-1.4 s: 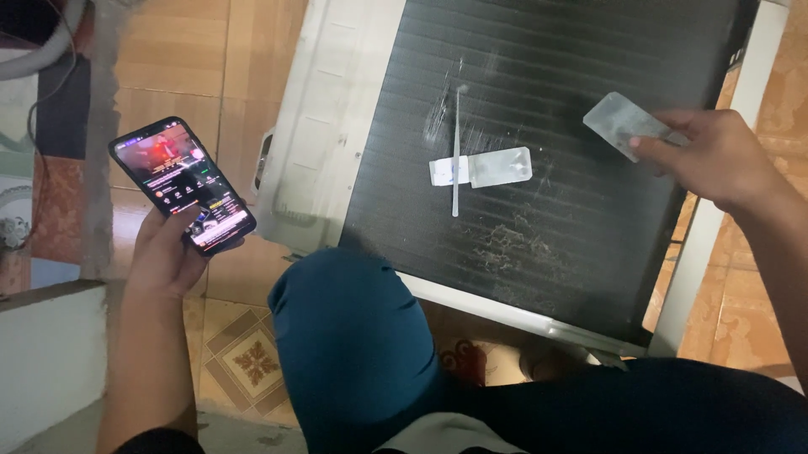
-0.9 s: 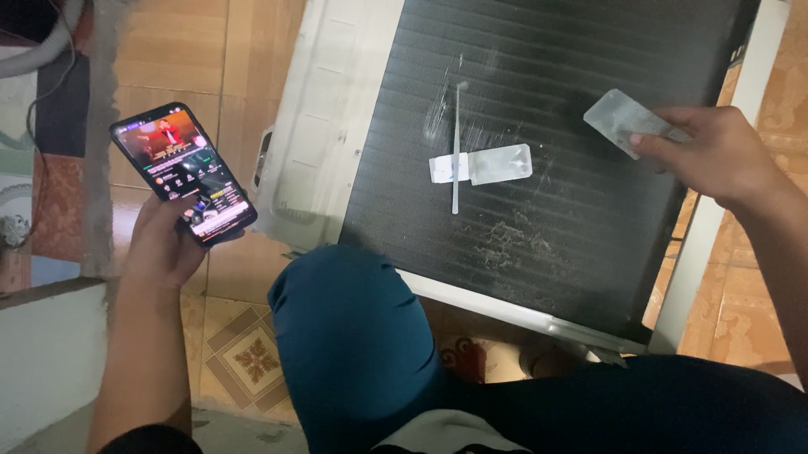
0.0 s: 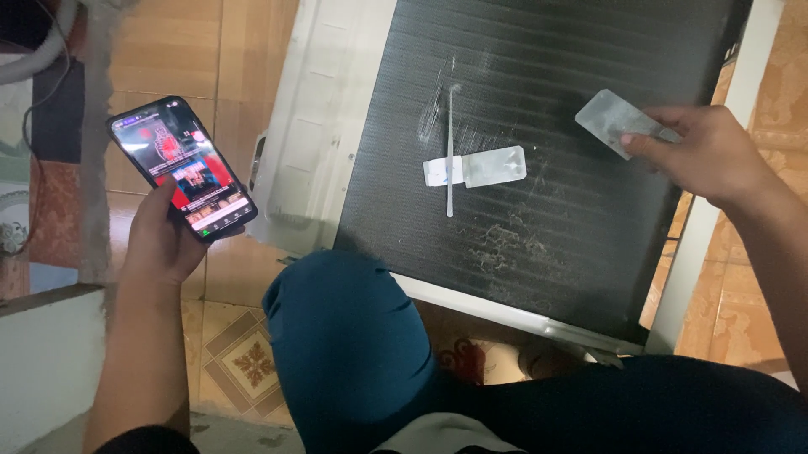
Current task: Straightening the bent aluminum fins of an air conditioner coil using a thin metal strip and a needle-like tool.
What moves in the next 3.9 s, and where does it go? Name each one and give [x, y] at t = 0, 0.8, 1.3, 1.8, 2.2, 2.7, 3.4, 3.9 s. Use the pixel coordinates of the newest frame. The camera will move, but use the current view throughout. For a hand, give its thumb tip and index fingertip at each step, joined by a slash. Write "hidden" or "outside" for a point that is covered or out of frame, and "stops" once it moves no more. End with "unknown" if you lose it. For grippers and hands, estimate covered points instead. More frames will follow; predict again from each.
left hand: [168, 183]/[192, 168] [176, 187]/[200, 168] [160, 174]/[194, 162] [168, 187]/[190, 173] [171, 189]/[195, 173] [171, 188]/[194, 175] [154, 182]/[184, 172] [152, 184]/[200, 168]

